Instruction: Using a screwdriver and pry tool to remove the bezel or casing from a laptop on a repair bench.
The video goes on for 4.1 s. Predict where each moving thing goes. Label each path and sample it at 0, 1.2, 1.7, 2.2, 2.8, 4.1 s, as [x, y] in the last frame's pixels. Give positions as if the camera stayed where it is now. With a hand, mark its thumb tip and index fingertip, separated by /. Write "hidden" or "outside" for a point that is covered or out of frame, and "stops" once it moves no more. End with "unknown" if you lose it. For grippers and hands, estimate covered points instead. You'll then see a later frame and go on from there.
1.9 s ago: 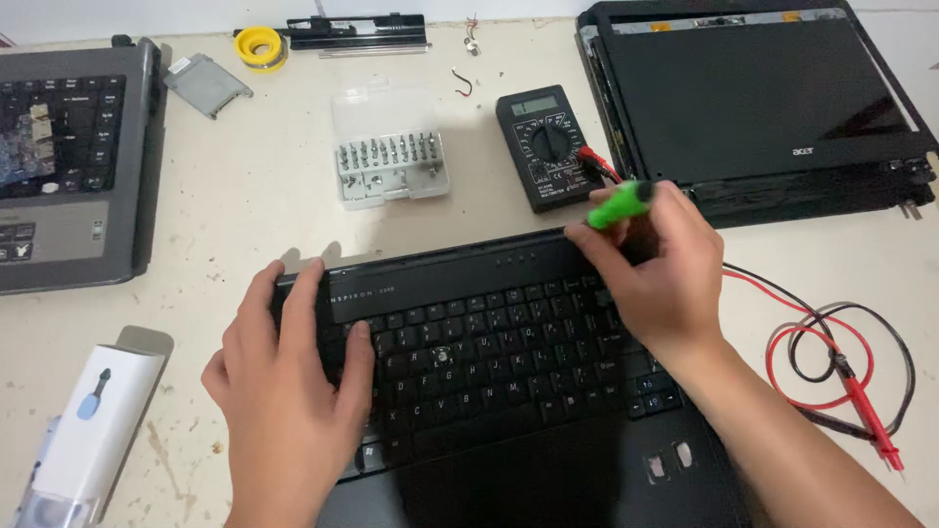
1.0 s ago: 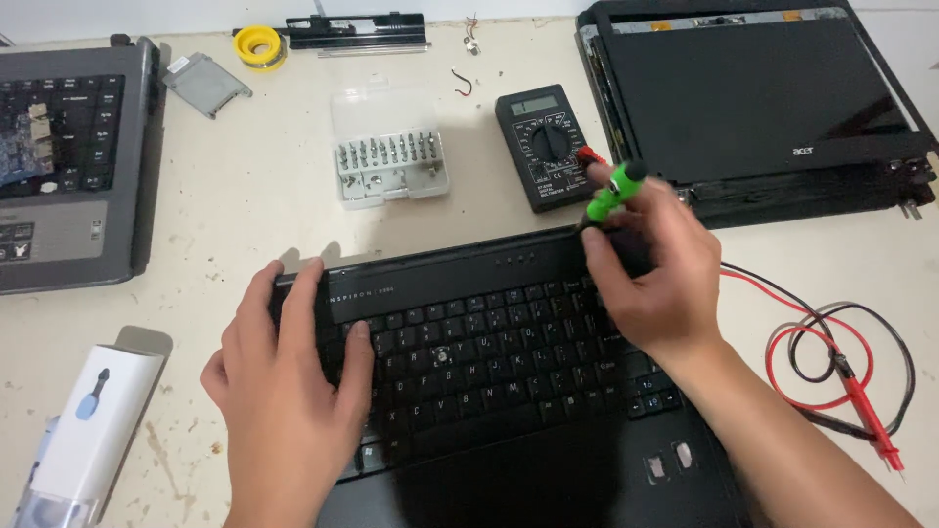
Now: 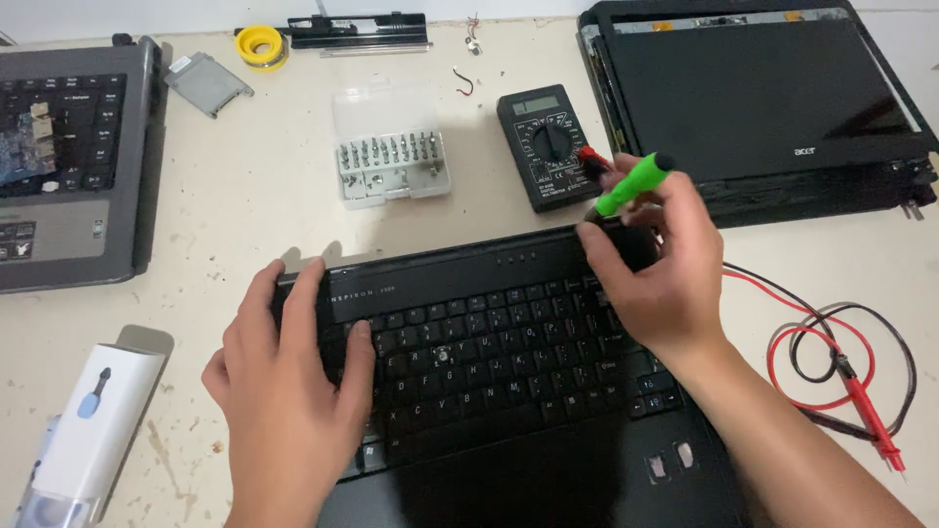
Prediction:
green-handled screwdriver: [625, 191] [678, 244] [668, 246] [665, 249] [672, 251] [660, 254]
right hand: [588, 230]/[615, 165] [652, 197]/[625, 202] [633, 202]/[617, 227] [626, 208]/[611, 231] [633, 205]/[618, 228] [617, 213]/[609, 235]

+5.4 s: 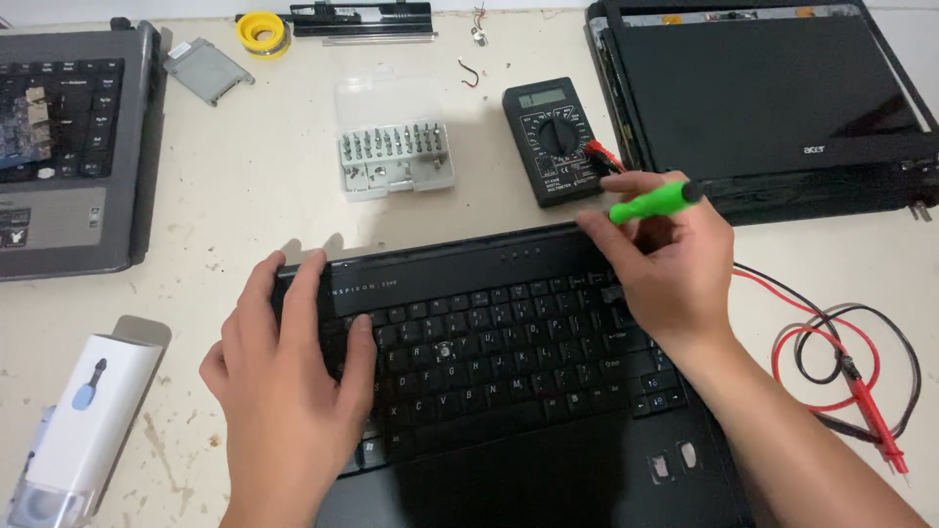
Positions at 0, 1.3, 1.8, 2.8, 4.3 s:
green-handled screwdriver: [646, 205] [616, 189] [635, 207] [640, 207] [570, 180]
right hand: [584, 221]/[604, 192] [593, 223]/[604, 181] [586, 218]/[621, 179] [591, 217]/[619, 170] [604, 221]/[606, 174]

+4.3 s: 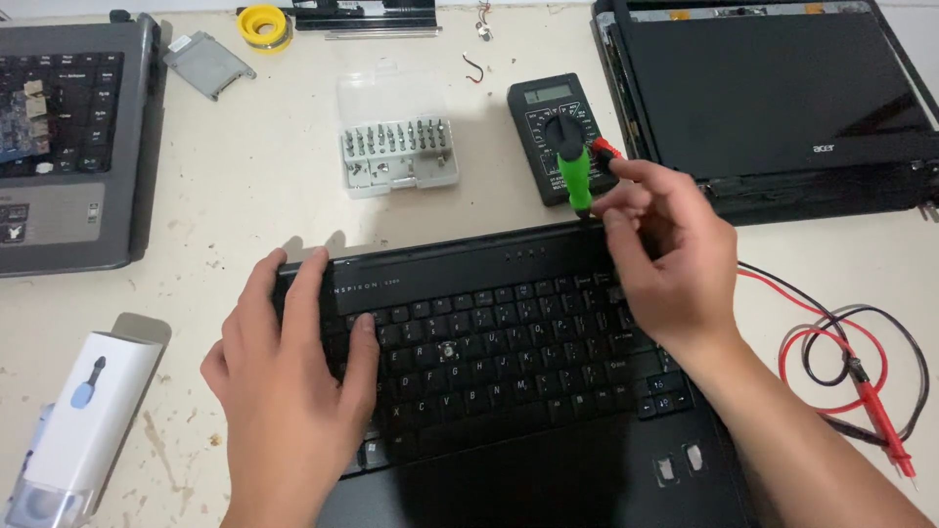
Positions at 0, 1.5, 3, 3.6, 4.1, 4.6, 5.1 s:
green-handled screwdriver: [577, 177] [655, 182] [662, 178] [646, 184] [641, 192] [641, 189] [645, 184]
right hand: [611, 220]/[614, 172] [599, 218]/[602, 209] [600, 214]/[613, 224] [593, 218]/[608, 219] stops

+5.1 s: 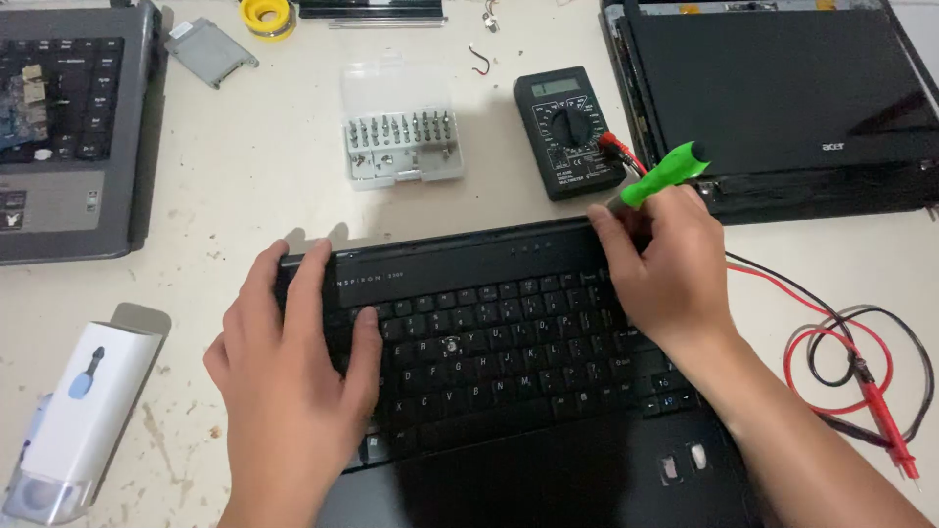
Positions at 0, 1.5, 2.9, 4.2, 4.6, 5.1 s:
green-handled screwdriver: [654, 180] [667, 191] [628, 237] [649, 201] [645, 197] [659, 205]
right hand: [598, 212]/[612, 219] [604, 214]/[620, 220] [596, 232]/[598, 176] [594, 215]/[602, 182] [593, 214]/[606, 180] [596, 218]/[612, 189]

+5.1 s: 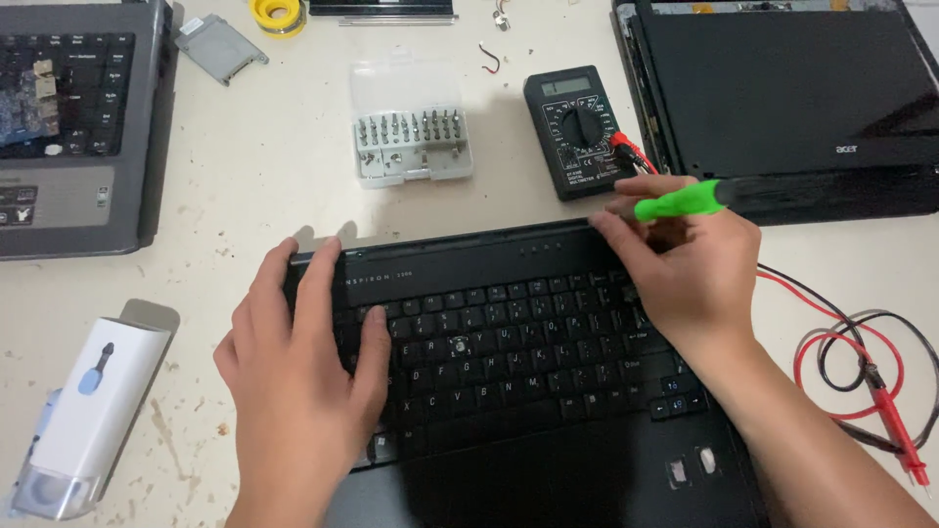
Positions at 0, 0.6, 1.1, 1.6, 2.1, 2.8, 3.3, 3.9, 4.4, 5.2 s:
green-handled screwdriver: [669, 205] [662, 184] [684, 223] [652, 207] [668, 211] [679, 218] [659, 208] [659, 186] [672, 206] [611, 159]

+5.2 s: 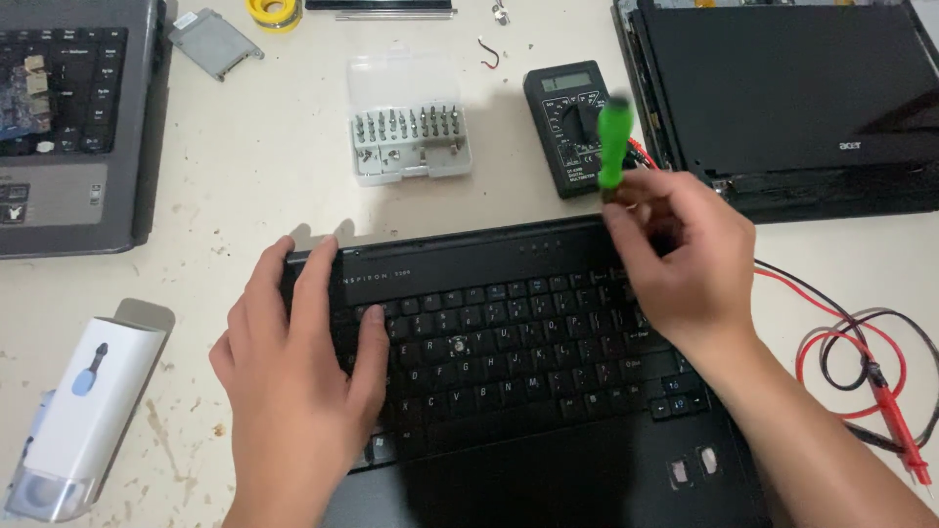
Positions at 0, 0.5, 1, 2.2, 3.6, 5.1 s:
green-handled screwdriver: [612, 155] [603, 155] [693, 220] [707, 209] [691, 194] [652, 183]
right hand: [610, 211]/[616, 183] [609, 212]/[628, 134] [620, 228]/[625, 215] [637, 193]/[629, 215] [617, 198]/[627, 213] [605, 210]/[618, 191]

